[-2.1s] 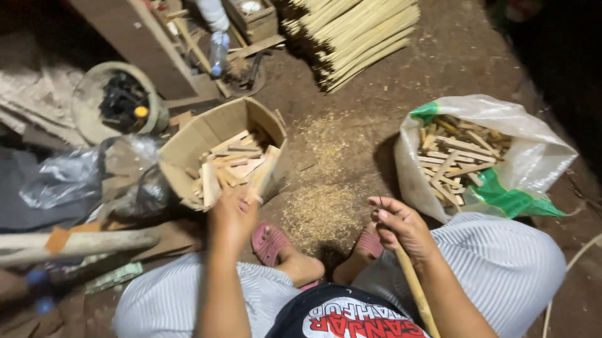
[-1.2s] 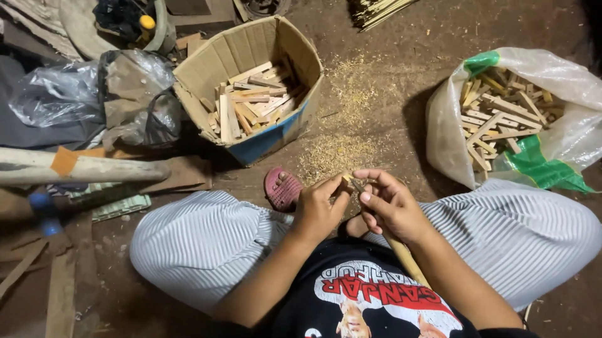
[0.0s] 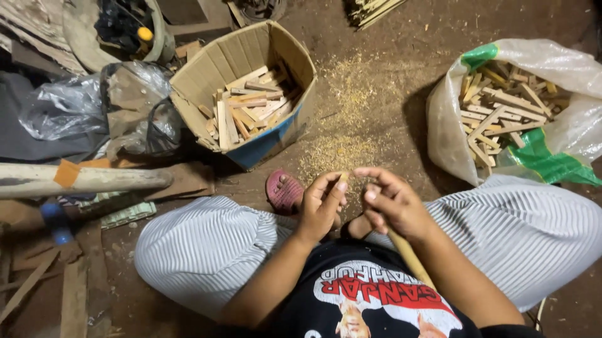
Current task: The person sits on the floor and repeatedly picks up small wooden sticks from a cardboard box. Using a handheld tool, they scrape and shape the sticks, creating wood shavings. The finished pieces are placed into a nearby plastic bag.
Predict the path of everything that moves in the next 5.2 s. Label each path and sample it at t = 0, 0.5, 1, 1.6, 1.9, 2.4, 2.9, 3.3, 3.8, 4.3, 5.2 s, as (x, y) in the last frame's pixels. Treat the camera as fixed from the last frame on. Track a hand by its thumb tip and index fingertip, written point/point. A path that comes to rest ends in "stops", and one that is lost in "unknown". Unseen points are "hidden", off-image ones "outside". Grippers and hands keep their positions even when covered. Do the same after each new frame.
knife with long bamboo handle: (395, 237) (392, 244) (402, 231) (391, 245) (402, 233) (390, 244) (398, 233) (413, 228) (411, 232) (399, 240) (394, 241)
small pale wooden stick: (341, 186) (343, 191) (346, 195) (345, 192) (351, 198) (343, 192) (330, 198) (360, 208) (353, 188) (352, 181) (347, 184)
left hand: (342, 182)/(347, 175) (342, 187)/(345, 187) (348, 194)/(350, 193) (339, 188)/(351, 190) (350, 196)/(361, 200) (334, 187)/(341, 187) (299, 167)/(319, 186) (350, 214)/(367, 193) (356, 183)/(355, 168) (353, 187)/(353, 181) (345, 180)/(348, 180)
right hand: (368, 196)/(359, 172) (358, 201)/(347, 182) (372, 183)/(362, 168) (358, 204)/(348, 181) (371, 185)/(361, 171) (356, 204)/(346, 180) (368, 186)/(357, 174) (375, 188)/(377, 163) (381, 177)/(374, 158) (366, 192)/(357, 171) (361, 196)/(353, 175)

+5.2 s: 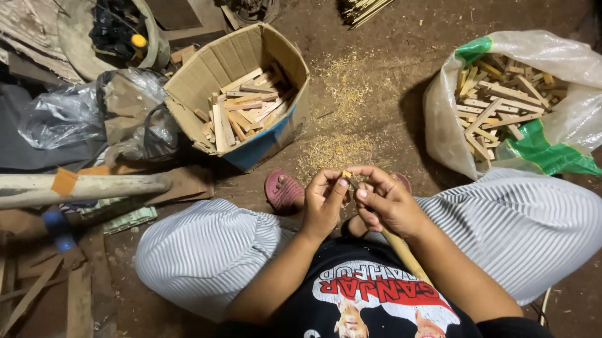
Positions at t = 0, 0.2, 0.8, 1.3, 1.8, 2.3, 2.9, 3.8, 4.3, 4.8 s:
knife with long bamboo handle: (392, 238) (395, 237) (393, 236) (403, 228) (391, 242) (392, 240) (400, 235) (455, 229) (497, 221) (454, 214)
small pale wooden stick: (344, 182) (343, 183) (339, 180) (348, 189) (345, 186) (346, 187) (344, 187) (352, 200) (533, 105) (533, 105)
left hand: (342, 179)/(345, 178) (343, 181)/(347, 182) (331, 177)/(343, 177) (339, 186)/(356, 193) (343, 186)/(346, 186) (345, 185)/(347, 189) (337, 180)/(349, 186) (364, 193)/(364, 188) (386, 90)/(392, 74) (263, 104)/(256, 102)
right hand: (358, 194)/(349, 173) (361, 194)/(350, 176) (362, 194)/(352, 168) (376, 179)/(367, 163) (359, 200)/(350, 178) (363, 202)/(350, 180) (371, 188)/(363, 162) (442, 160)/(437, 145) (497, 157)/(484, 143) (442, 155)/(431, 145)

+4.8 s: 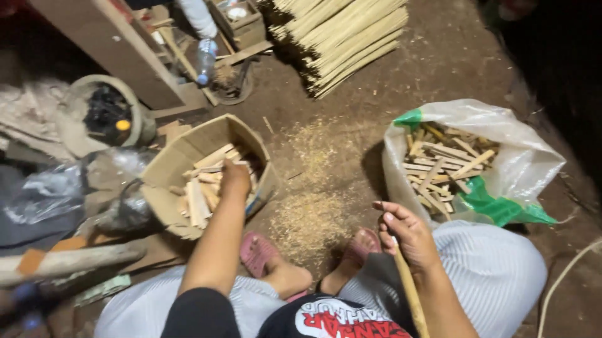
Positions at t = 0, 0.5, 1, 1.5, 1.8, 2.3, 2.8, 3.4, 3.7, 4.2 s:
knife with long bamboo handle: (404, 272) (401, 286) (390, 278) (370, 285) (346, 297) (346, 303) (372, 296) (341, 309) (351, 302) (339, 309)
small yellow-brown wooden stick: hidden hidden (223, 141) (294, 204) (298, 233) (303, 241) (303, 261) (299, 249) (297, 256) (297, 250)
left hand: (239, 168)/(233, 167) (239, 174)/(238, 172) (225, 151)/(223, 149) (293, 198)/(293, 184) (300, 242)/(294, 227) (304, 248)/(301, 238) (305, 256)/(306, 249) (298, 248)/(301, 248) (298, 257)/(302, 259) (294, 250)/(301, 246)
right hand: (387, 215)/(378, 205) (380, 222)/(371, 211) (366, 221)/(358, 209) (346, 230)/(341, 211) (311, 249)/(305, 225) (313, 253)/(306, 233) (343, 238)/(335, 220) (309, 262)/(300, 243) (319, 254)/(308, 239) (308, 264)/(301, 240)

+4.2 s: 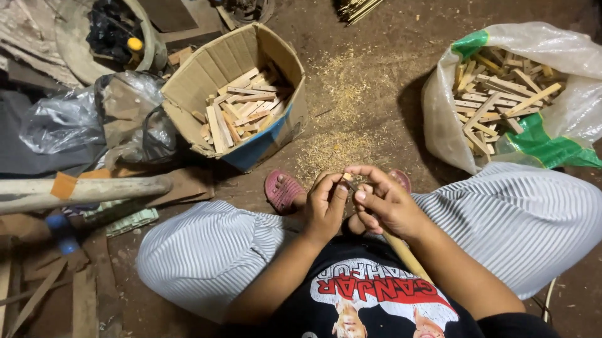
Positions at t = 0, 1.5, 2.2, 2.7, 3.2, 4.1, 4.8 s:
knife with long bamboo handle: (391, 239) (390, 239) (390, 228) (420, 220) (414, 226) (420, 231) (405, 232)
small yellow-brown wooden stick: (345, 182) (345, 184) (342, 189) (356, 180) (358, 176) (352, 182) (352, 184)
left hand: (342, 182)/(348, 178) (336, 182)/(347, 184) (309, 160)/(325, 180) (295, 167)/(283, 141) (358, 184)/(360, 165) (358, 185)/(357, 179) (356, 187)/(354, 178)
right hand: (357, 196)/(349, 172) (358, 198)/(350, 176) (356, 186)/(350, 182) (382, 175)/(388, 151) (383, 169)/(378, 154) (391, 171)/(384, 154) (374, 184)/(364, 167)

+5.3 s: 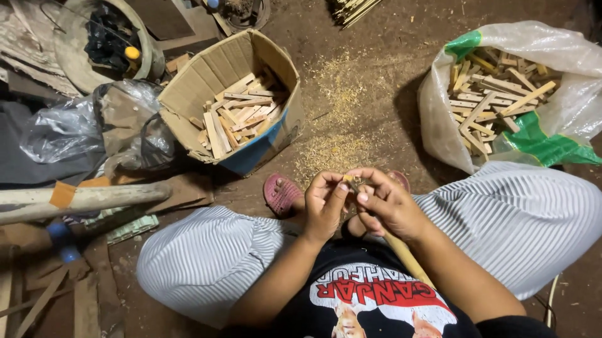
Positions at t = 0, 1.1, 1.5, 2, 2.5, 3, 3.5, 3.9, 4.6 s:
knife with long bamboo handle: (394, 242) (403, 228) (392, 237) (404, 227) (396, 238) (390, 239) (409, 227) (379, 238) (534, 217)
small yellow-brown wooden stick: (346, 183) (347, 188) (342, 180) (346, 185) (344, 184) (340, 182) (339, 191) (317, 190) (513, 106)
left hand: (344, 183)/(345, 180) (346, 191)/(348, 187) (340, 178)/(346, 177) (342, 186)/(351, 187) (342, 186)/(344, 183) (336, 181)/(345, 185) (328, 184)/(352, 192) (283, 168)/(303, 178) (324, 83)/(326, 75)
right hand: (360, 199)/(351, 175) (374, 181)/(365, 165) (360, 194)/(351, 171) (374, 179)/(363, 163) (363, 191)/(351, 175) (356, 198)/(348, 176) (380, 176)/(374, 158) (343, 204)/(338, 194) (543, 133)/(572, 112)

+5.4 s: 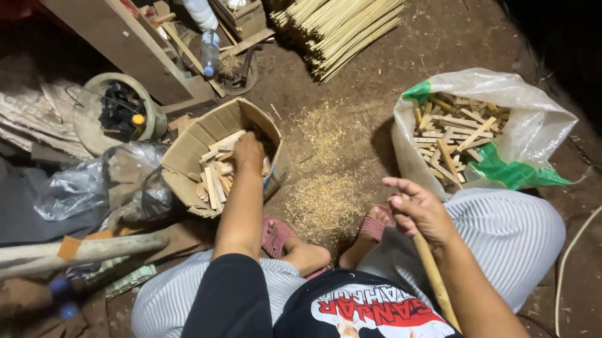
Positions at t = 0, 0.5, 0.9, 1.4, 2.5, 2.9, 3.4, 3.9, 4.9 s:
knife with long bamboo handle: (425, 253) (415, 259) (376, 268) (370, 278) (364, 278) (364, 282) (365, 281) (367, 277) (379, 269)
small tan wooden stick: hidden (230, 145) (310, 226) (320, 226) (316, 227) (315, 229) (321, 232) (321, 231) (321, 239)
left hand: (257, 149)/(255, 149) (242, 138)/(233, 135) (310, 221)/(308, 208) (322, 233)/(320, 223) (313, 227)/(319, 225) (314, 229)/(320, 231) (318, 230)/(323, 234) (318, 226)/(324, 233) (317, 236)/(331, 247)
right hand: (394, 201)/(388, 183) (387, 209)/(376, 193) (338, 223)/(331, 204) (332, 235)/(325, 214) (328, 239)/(320, 215) (325, 240)/(313, 221) (331, 240)/(320, 222) (331, 235)/(320, 220) (346, 225)/(335, 211)

